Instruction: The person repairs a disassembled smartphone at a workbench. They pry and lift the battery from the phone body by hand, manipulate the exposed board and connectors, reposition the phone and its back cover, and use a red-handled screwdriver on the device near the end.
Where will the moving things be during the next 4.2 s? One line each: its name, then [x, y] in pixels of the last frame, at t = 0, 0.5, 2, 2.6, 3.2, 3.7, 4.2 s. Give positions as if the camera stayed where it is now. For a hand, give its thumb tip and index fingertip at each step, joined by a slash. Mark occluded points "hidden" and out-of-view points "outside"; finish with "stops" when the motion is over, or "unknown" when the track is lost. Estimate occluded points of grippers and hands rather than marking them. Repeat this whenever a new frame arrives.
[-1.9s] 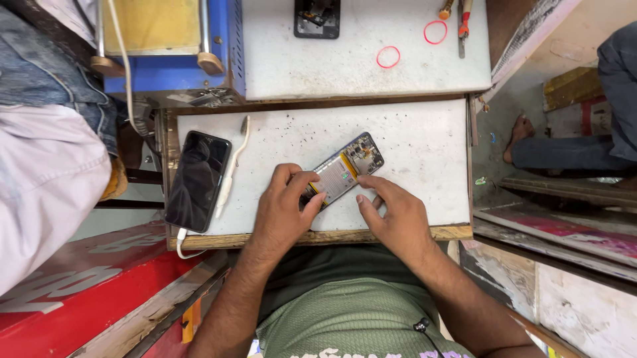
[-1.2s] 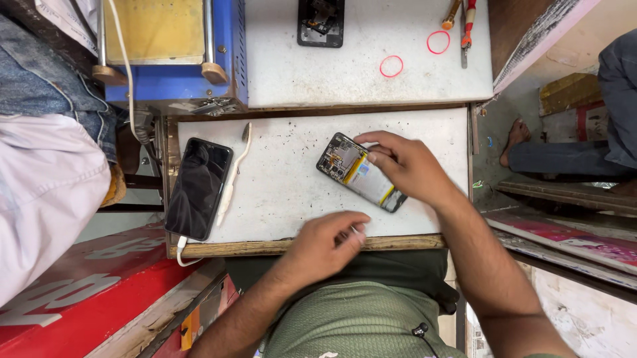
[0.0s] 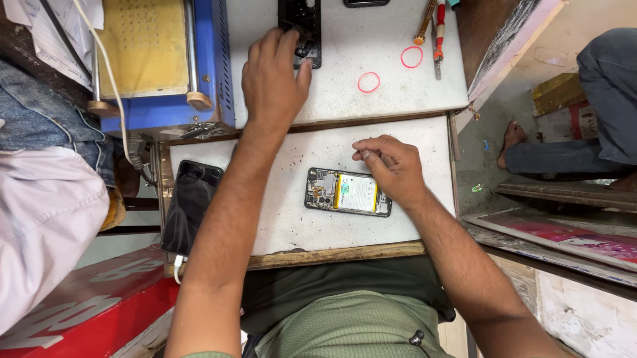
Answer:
black phone back cover: [302, 27] [302, 27] [302, 27] [302, 27] [302, 27] [307, 36] [306, 74]
small motherboard cover plate: [304, 44] [295, 37] [329, 183] [327, 183] [326, 180] stops
left hand: [311, 56]/[296, 21] [305, 39]/[290, 12] [320, 177]/[316, 160] [317, 184]/[312, 170] [313, 173]/[306, 162] [329, 43]/[291, 10] [312, 107]/[287, 61]
right hand: [363, 151]/[354, 144] [363, 146]/[354, 140] [346, 188]/[340, 170] [337, 196]/[334, 176] [337, 189]/[334, 170] [350, 162]/[347, 149] [349, 165]/[346, 155]

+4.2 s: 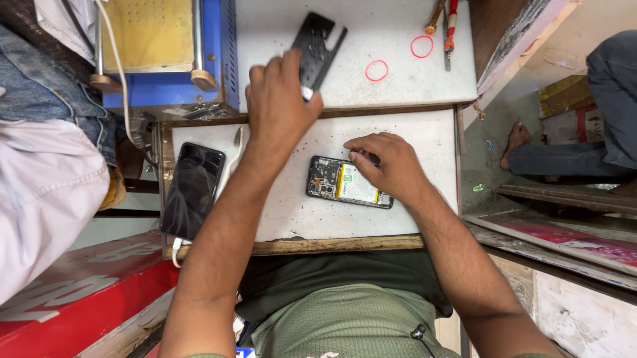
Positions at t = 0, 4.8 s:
black phone back cover: [315, 55] [282, 185]
left hand: [317, 97]/[294, 49] [265, 204]/[258, 189]
right hand: [352, 157]/[349, 147] [421, 9]/outside

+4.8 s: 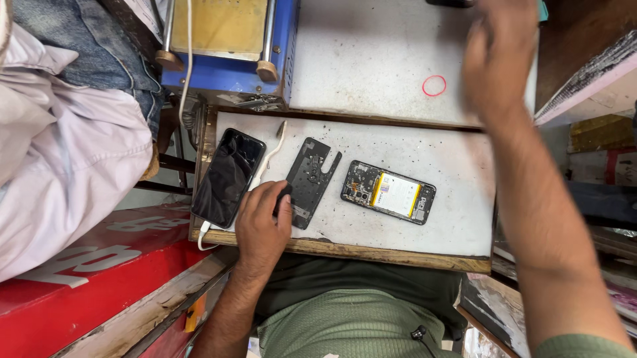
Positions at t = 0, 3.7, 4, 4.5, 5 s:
small black plastic camera bracket: [284, 192] [297, 154] [302, 163] [325, 192] [347, 194]
left hand: [287, 199]/[282, 182] [305, 157]/[301, 137] [304, 158]/[298, 145] [327, 196]/[326, 180] [347, 197]/[348, 183]

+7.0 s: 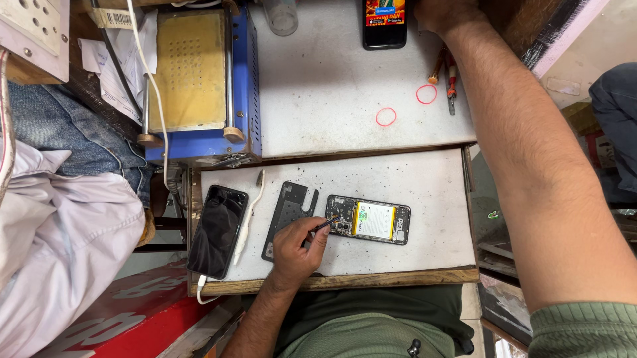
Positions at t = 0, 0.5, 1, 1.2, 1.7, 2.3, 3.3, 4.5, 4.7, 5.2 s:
opened smartphone with exposed battery: [368, 220] [368, 220] [368, 220] [368, 220] [361, 226] [364, 200] [366, 202] [366, 206] [363, 206] [360, 204]
small motherboard cover plate: [342, 205] [342, 205] [342, 205] [342, 205] [342, 205] [342, 205] [377, 174] [379, 181] [373, 180] [368, 182]
small black plastic camera bracket: [320, 227] [321, 228] [311, 216] [312, 237] [334, 244] [325, 196] [350, 171] [355, 181] [349, 176] [343, 175]
left hand: [331, 223]/[327, 219] [330, 225]/[326, 219] [317, 222]/[311, 208] [320, 240]/[316, 229] [333, 249]/[333, 235] [325, 204]/[322, 196] [355, 184]/[350, 158] [356, 188]/[357, 167] [350, 184]/[351, 165] [345, 181]/[346, 164]

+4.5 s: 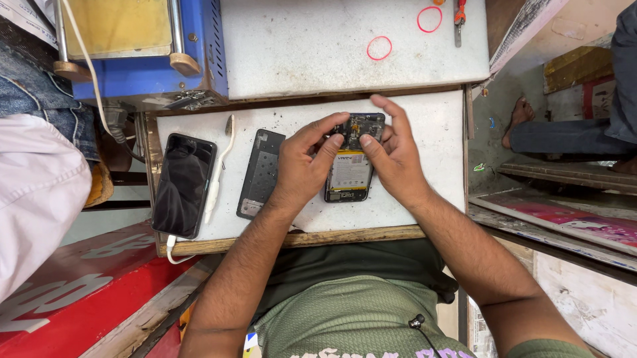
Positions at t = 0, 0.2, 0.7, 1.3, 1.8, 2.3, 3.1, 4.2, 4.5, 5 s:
small motherboard cover plate: [368, 129] [361, 128] [356, 130] [367, 129] [368, 130] [369, 133] [370, 132] [385, 110] [383, 110] [380, 119]
small black plastic camera bracket: [341, 130] [334, 125] [328, 124] [333, 124] [334, 126] [334, 129] [336, 132] [346, 136] [347, 136] [340, 132]
left hand: [342, 139]/[344, 115] [336, 134]/[337, 112] [330, 131]/[332, 111] [338, 135]/[337, 110] [339, 134]/[339, 110] [338, 136]/[334, 118] [341, 145]/[343, 115] [354, 152]/[355, 112] [354, 149]/[355, 114] [343, 140]/[343, 117]
right hand: [366, 139]/[373, 105] [359, 144]/[369, 109] [355, 152]/[370, 116] [372, 148]/[376, 111] [372, 150]/[379, 112] [371, 153]/[379, 115] [374, 152]/[383, 113] [388, 125]/[396, 95] [392, 122]/[394, 97] [384, 136]/[387, 102]

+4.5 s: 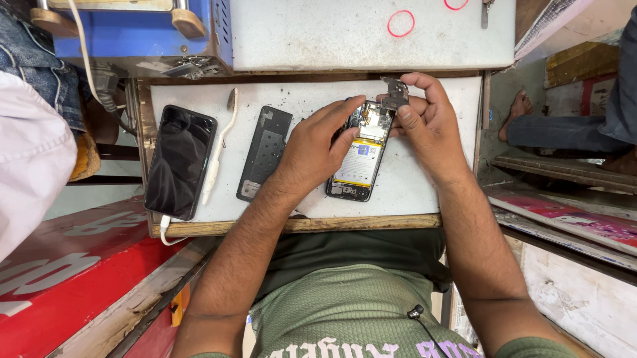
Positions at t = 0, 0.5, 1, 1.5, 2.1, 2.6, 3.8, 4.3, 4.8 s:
small motherboard cover plate: [393, 93] [389, 103] [370, 121] [373, 121] [379, 129] [378, 130] [375, 123] stops
left hand: [359, 133]/[363, 96] [348, 124]/[349, 98] [347, 124]/[347, 97] [353, 137]/[350, 96] [347, 144]/[358, 97] [341, 141]/[354, 100] [350, 140]/[345, 101] [352, 135]/[343, 102] [353, 126]/[337, 110]
right hand: [401, 107]/[403, 81] [392, 121]/[397, 86] [369, 143]/[380, 106] [374, 133]/[381, 99] [382, 125]/[381, 111] [377, 129]/[378, 112] [369, 128]/[374, 103] [365, 127]/[370, 103] [363, 130]/[367, 106]

